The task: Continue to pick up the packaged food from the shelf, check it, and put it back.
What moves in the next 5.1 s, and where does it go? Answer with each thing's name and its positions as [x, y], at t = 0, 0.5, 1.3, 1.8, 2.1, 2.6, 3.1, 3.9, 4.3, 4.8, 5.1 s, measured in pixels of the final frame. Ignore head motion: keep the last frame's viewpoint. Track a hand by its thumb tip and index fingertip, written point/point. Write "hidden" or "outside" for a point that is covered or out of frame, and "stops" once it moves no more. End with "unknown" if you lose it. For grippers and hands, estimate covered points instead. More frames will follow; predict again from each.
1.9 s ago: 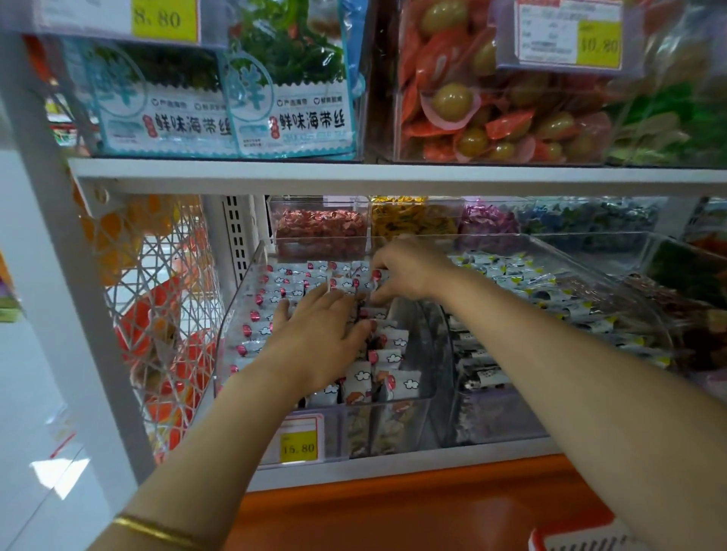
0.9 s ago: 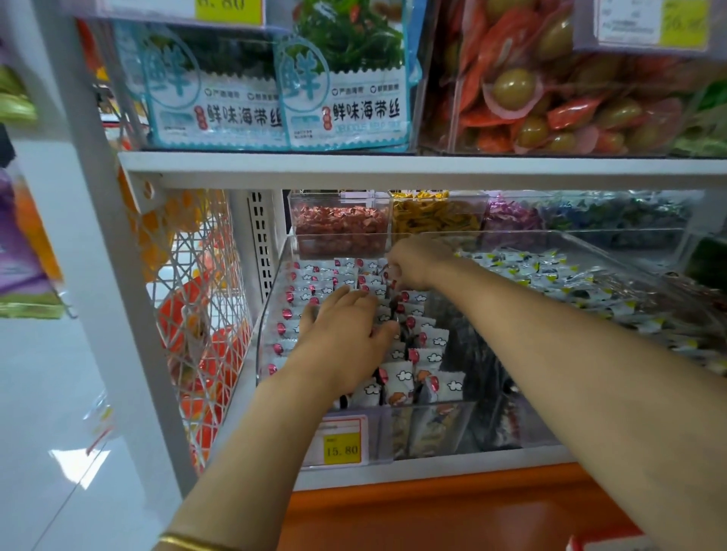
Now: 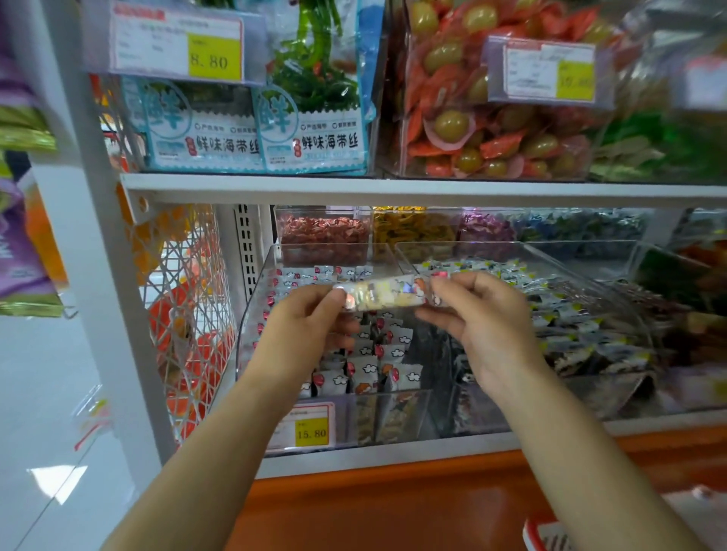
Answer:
small white and yellow cartoon snack packet: [392, 293] [391, 289] [388, 314] [392, 332] [381, 335] [394, 325] [414, 266] [374, 293] hidden hidden hidden
small white and yellow cartoon snack packet: hidden hidden hidden hidden hidden hidden hidden hidden hidden [366, 275] [375, 255]
left hand: [336, 288]/[352, 295] [333, 282]/[339, 291] [354, 305]/[369, 277] [380, 317]/[369, 327] [358, 312]/[355, 334] [366, 314]/[376, 300] [371, 299]/[352, 268] [375, 321]/[356, 294] [370, 323]/[354, 295] [363, 322]/[349, 297] [344, 299]/[337, 277]
right hand: [429, 281]/[433, 290] [445, 282]/[439, 287] [414, 303]/[407, 300] [413, 301]/[410, 318] [405, 305]/[399, 319] [425, 302]/[409, 320] [429, 264]/[433, 250] [377, 286]/[374, 293] [368, 255]/[363, 260] [368, 267]/[371, 265] [389, 229]/[403, 234]

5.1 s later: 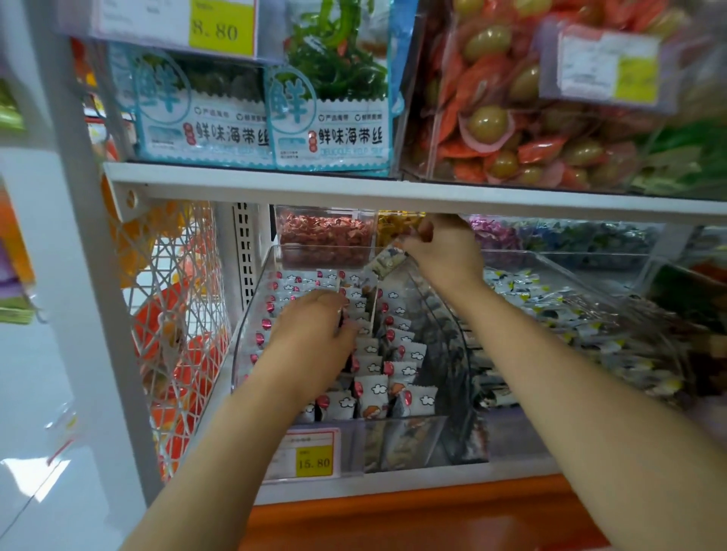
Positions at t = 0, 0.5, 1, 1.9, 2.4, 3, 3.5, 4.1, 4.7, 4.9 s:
small white and yellow cartoon snack packet: [386, 262] [406, 305] [406, 299] [417, 342] [399, 355] [424, 353] [405, 318] [454, 268] [393, 273] [384, 288]
left hand: [352, 310]/[345, 285] [352, 305]/[368, 313] [352, 289]/[345, 307] [379, 316]/[391, 313] [376, 321]/[359, 349] [397, 344]/[395, 325] [367, 306]/[380, 306] [398, 293]/[389, 294] [398, 302]/[395, 303] [380, 308]/[377, 293]
right hand: [402, 235]/[417, 241] [458, 305]/[458, 321] [465, 304]/[458, 305] [444, 309]/[442, 329] [434, 316]/[424, 326] [452, 325]/[446, 344] [425, 326]/[431, 289] [464, 258]/[476, 267] [382, 272]/[387, 250] [375, 289]/[378, 267]

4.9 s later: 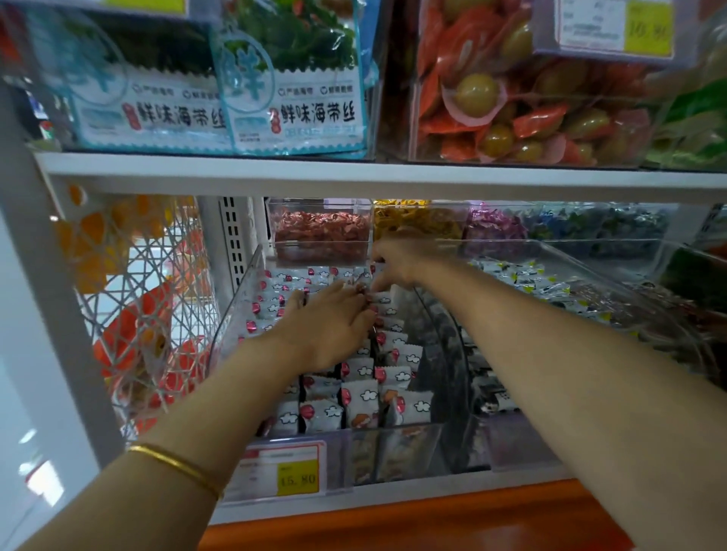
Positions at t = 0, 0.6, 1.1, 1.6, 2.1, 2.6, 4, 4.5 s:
small white and yellow cartoon snack packet: hidden hidden [363, 283] [372, 259] [391, 316] [391, 330] [403, 343] [406, 364]
left hand: [372, 305]/[370, 290] [358, 311]/[354, 309] [358, 308]/[353, 295] [344, 302]/[339, 283] [329, 321]/[342, 339] [323, 307]/[342, 329] [354, 332]/[369, 299] [352, 331]/[376, 339]
right hand: [368, 285]/[371, 262] [373, 258]/[369, 263] [365, 268]/[363, 264] [402, 226]/[401, 230] [452, 287]/[445, 317] [460, 292]/[457, 321] [430, 324]/[423, 322] [430, 321]/[432, 349]

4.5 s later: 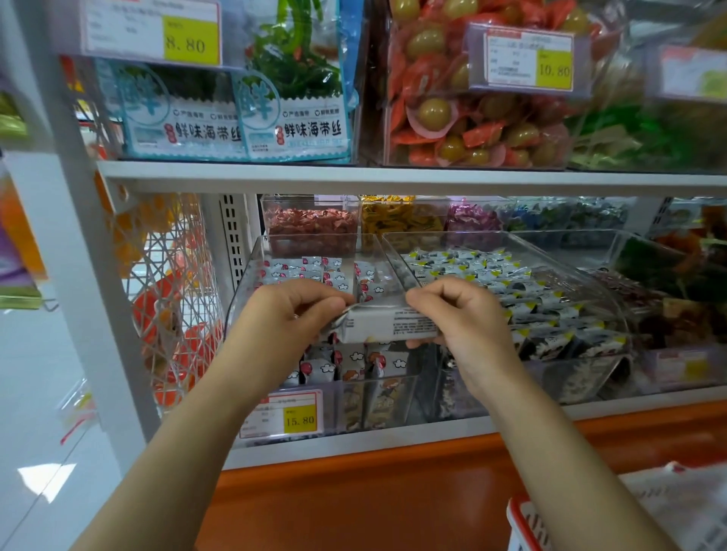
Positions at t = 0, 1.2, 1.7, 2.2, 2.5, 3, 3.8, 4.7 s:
small white and yellow cartoon snack packet: [384, 324] [382, 295] [443, 255] [438, 261] [437, 262] [367, 248] [350, 276] hidden
left hand: [342, 299]/[360, 302] [343, 290]/[355, 293] [376, 260]/[360, 275] [364, 273]/[359, 273] [367, 269]/[361, 281] [375, 282]/[365, 296] [348, 292]/[347, 277] [347, 294]/[345, 282]
right hand: [404, 292]/[404, 312] [402, 303]/[397, 272] [454, 248]/[469, 244] [449, 255]/[460, 251] [449, 256]/[462, 248] [373, 234]/[369, 219] [353, 272]/[362, 277] [360, 267]/[360, 271]

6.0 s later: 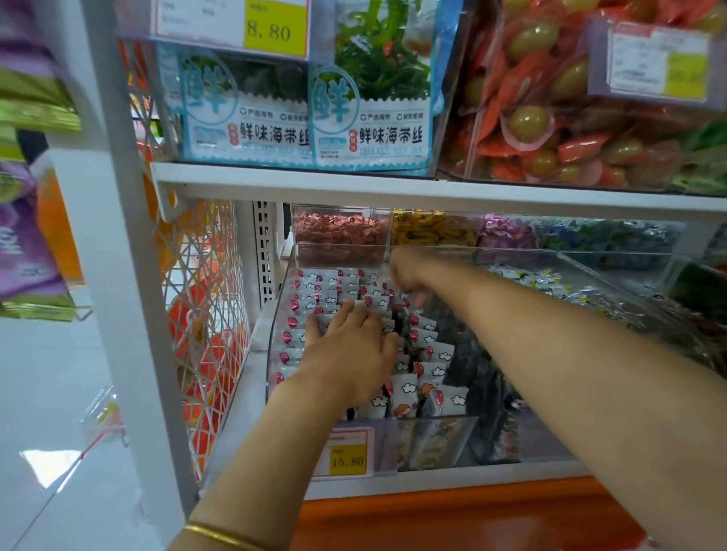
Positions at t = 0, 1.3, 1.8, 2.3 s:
left hand: [392, 327]/[381, 304] [386, 324]/[375, 299] [389, 328]/[378, 298] [401, 359]/[383, 320]
right hand: [401, 281]/[395, 280] [393, 252]/[390, 257] [405, 264]/[399, 264] [385, 313]/[401, 314]

